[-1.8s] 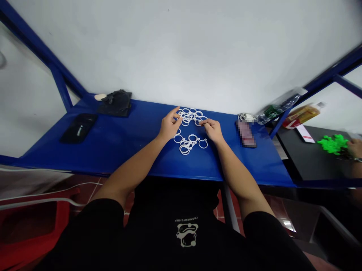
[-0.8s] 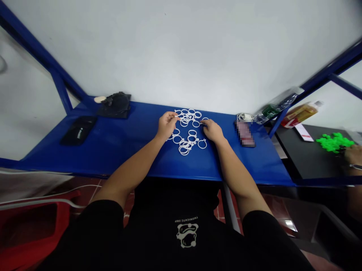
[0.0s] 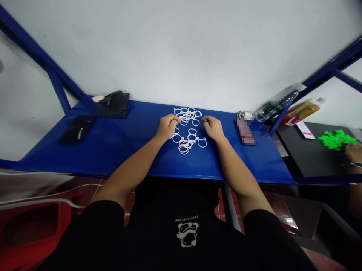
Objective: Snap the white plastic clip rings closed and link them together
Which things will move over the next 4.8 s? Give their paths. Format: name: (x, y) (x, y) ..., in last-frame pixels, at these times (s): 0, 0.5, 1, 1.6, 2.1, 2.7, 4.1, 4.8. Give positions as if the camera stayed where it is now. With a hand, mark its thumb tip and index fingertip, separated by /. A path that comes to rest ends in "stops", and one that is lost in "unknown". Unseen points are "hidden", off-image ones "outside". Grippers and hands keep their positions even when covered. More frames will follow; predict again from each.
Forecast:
white plastic clip ring: (205, 120) (206, 117) (203, 119) (200, 130) hidden hidden hidden hidden
white plastic clip ring: (178, 120) (183, 127) (183, 133) stops
white plastic clip ring: (196, 122) (196, 122) (196, 122) (196, 122) (199, 126) stops
white plastic clip ring: hidden (178, 112) (178, 112) (176, 117) (176, 116) (175, 113) (170, 117) (173, 118)
left hand: (174, 121)/(180, 123) (179, 127)/(185, 126) (176, 121)/(182, 120) (178, 123)/(177, 124) (176, 117)/(176, 118) (174, 115)/(174, 117) (176, 114)/(172, 119) (174, 115)/(174, 111)
right hand: (205, 122)/(201, 120) (207, 121)/(202, 118) (206, 124)/(200, 124) (204, 125)/(199, 122) (198, 127)/(197, 122) (203, 125)/(201, 121) stops

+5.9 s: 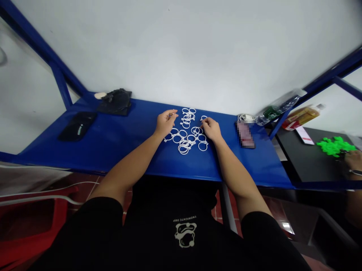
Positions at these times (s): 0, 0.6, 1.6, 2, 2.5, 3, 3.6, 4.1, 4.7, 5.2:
white plastic clip ring: hidden hidden hidden hidden hidden hidden (185, 121) (183, 117) (176, 115) (175, 116)
left hand: (176, 114)/(177, 112) (175, 119)/(180, 118) (181, 125)/(184, 123) (183, 123)/(184, 126) (183, 127)/(186, 127) (181, 128)/(185, 128) (181, 124)/(182, 126) (179, 119)/(180, 119) (176, 114)/(176, 113) (175, 116)/(177, 115)

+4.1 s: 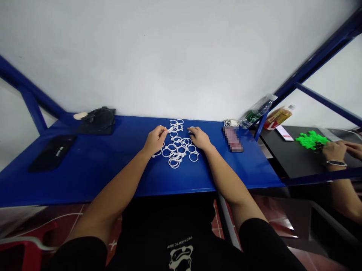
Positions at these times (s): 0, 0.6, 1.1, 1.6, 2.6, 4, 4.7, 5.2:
white plastic clip ring: (170, 129) (163, 128) (162, 129) (161, 129) (160, 129) hidden hidden hidden
left hand: (166, 132)/(167, 132) (162, 127)/(163, 125) (162, 129)/(164, 128) (162, 133)/(165, 133) (166, 134)/(170, 132) (162, 133)/(168, 130) (178, 136)/(180, 136) (186, 135)/(180, 136)
right hand: (192, 135)/(187, 128) (194, 131)/(190, 128) (195, 131)/(191, 129) (193, 132)/(188, 130) (196, 133)/(190, 133) (179, 131)/(174, 127) (201, 125)/(200, 121) (198, 126)/(196, 124)

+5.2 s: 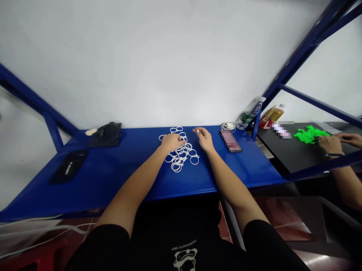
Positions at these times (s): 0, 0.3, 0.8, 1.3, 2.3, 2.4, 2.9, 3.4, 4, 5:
white plastic clip ring: (182, 139) (180, 138) (173, 134) (148, 134) (152, 133) (153, 133) (156, 134) (166, 140) (169, 141) (170, 146)
left hand: (186, 141)/(180, 142) (182, 140)/(182, 144) (177, 135)/(177, 136) (152, 132)/(150, 137) (156, 137)/(157, 134) (156, 138)/(157, 134) (159, 140)/(162, 135) (167, 146)/(171, 141) (172, 147)/(173, 145) (163, 142)/(163, 139)
right hand: (197, 131)/(194, 129) (195, 131)/(193, 129) (191, 134)/(189, 134) (191, 134)/(189, 135) (196, 137)/(192, 140) (196, 137)/(193, 140) (185, 143)/(181, 141) (181, 141)/(179, 139) (185, 143)/(185, 143) (190, 133)/(188, 132)

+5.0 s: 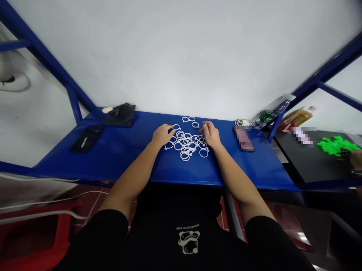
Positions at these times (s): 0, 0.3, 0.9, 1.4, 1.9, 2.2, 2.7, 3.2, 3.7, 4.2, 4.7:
white plastic clip ring: (192, 119) (192, 119) (192, 119) (192, 119) (192, 119) (191, 119) (202, 129) (208, 134) (198, 123) (207, 123) (215, 124)
white plastic clip ring: (186, 119) (186, 119) (186, 119) (186, 119) (186, 119) (186, 119) (199, 128) (205, 133) (196, 120) (205, 125) (214, 128)
left hand: (174, 130)/(174, 127) (176, 129)/(178, 127) (175, 130)/(177, 130) (174, 129)/(179, 127) (175, 131)/(181, 130) (174, 131)/(181, 132) (175, 131)/(184, 130) (177, 135)/(185, 130) (179, 131)/(183, 127) (182, 131)/(182, 130) (179, 128)/(180, 126)
right hand: (203, 124)/(201, 123) (203, 125)/(201, 124) (206, 130)/(200, 130) (205, 130)/(199, 125) (197, 126)/(194, 124) (193, 124)/(187, 118) (205, 131)/(201, 130) (210, 135)/(207, 133) (197, 124)/(198, 126) (188, 130)/(189, 131) (220, 121)/(220, 123)

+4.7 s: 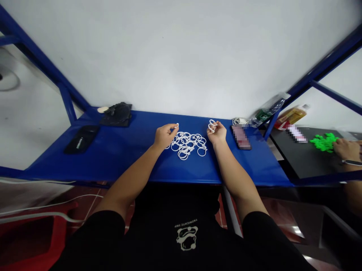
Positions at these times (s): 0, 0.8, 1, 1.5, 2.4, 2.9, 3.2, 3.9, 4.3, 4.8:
white plastic clip ring: (212, 123) (207, 122) (206, 122) (200, 124) hidden hidden hidden hidden hidden hidden
white plastic clip ring: (211, 127) (206, 129) (206, 129) (203, 131) hidden hidden hidden hidden hidden hidden
left hand: (177, 127)/(177, 126) (177, 128)/(179, 126) (176, 128)/(179, 126) (174, 129)/(179, 127) (171, 130)/(180, 128) (172, 131)/(181, 127) (172, 132)/(181, 127) (183, 135)/(183, 134) (180, 134)/(182, 137) (177, 132)/(177, 137)
right hand: (217, 119)/(217, 122) (212, 119)/(212, 119) (212, 121)/(212, 121) (204, 124)/(204, 124) (197, 126)/(194, 125) (196, 127)/(193, 126) (195, 127)/(193, 126) (187, 136)/(183, 134) (183, 137)/(180, 134) (179, 142)/(176, 135)

